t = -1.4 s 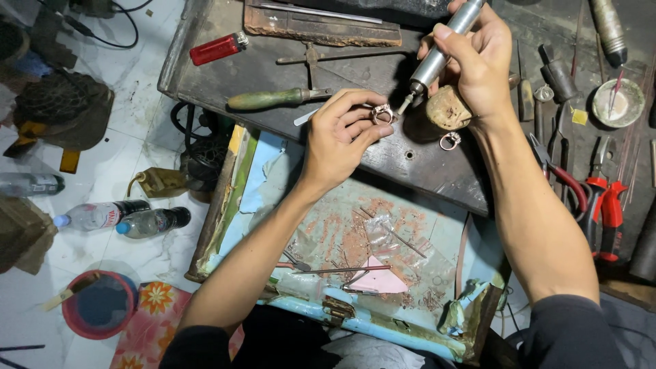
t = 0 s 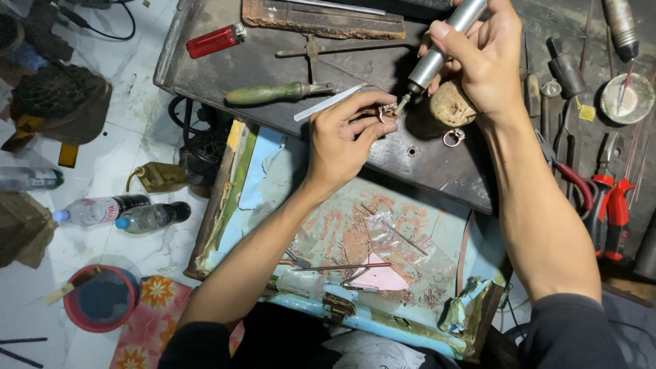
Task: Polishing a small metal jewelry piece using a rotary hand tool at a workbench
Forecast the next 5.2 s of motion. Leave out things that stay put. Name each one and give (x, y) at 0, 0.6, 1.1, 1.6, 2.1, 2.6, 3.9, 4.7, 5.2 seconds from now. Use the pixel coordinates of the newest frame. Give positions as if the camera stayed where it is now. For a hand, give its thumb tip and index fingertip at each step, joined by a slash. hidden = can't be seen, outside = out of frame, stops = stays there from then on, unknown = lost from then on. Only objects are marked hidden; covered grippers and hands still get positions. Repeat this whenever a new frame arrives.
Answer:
left hand: (393, 125)/(392, 102) (393, 127)/(390, 106) (396, 128)/(392, 108) (396, 126)/(381, 104) (400, 130)/(385, 108) (398, 127)/(370, 114) (401, 123)/(374, 95) (404, 135)/(393, 101) (403, 134)/(393, 105)
right hand: (432, 29)/(460, 15) (432, 27)/(457, 17) (433, 24)/(457, 17) (435, 23)/(453, 28) (429, 28)/(448, 28) (433, 22)/(447, 40) (434, 25)/(455, 23) (433, 26)/(455, 6) (426, 32)/(449, 15)

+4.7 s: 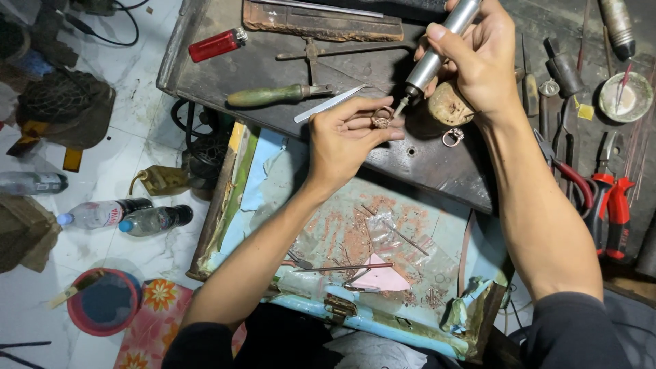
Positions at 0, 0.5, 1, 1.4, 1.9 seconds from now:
right hand: (430, 28)/(451, 9) (423, 34)/(445, 17) (423, 34)/(447, 23) (428, 26)/(447, 29) (420, 34)/(444, 29)

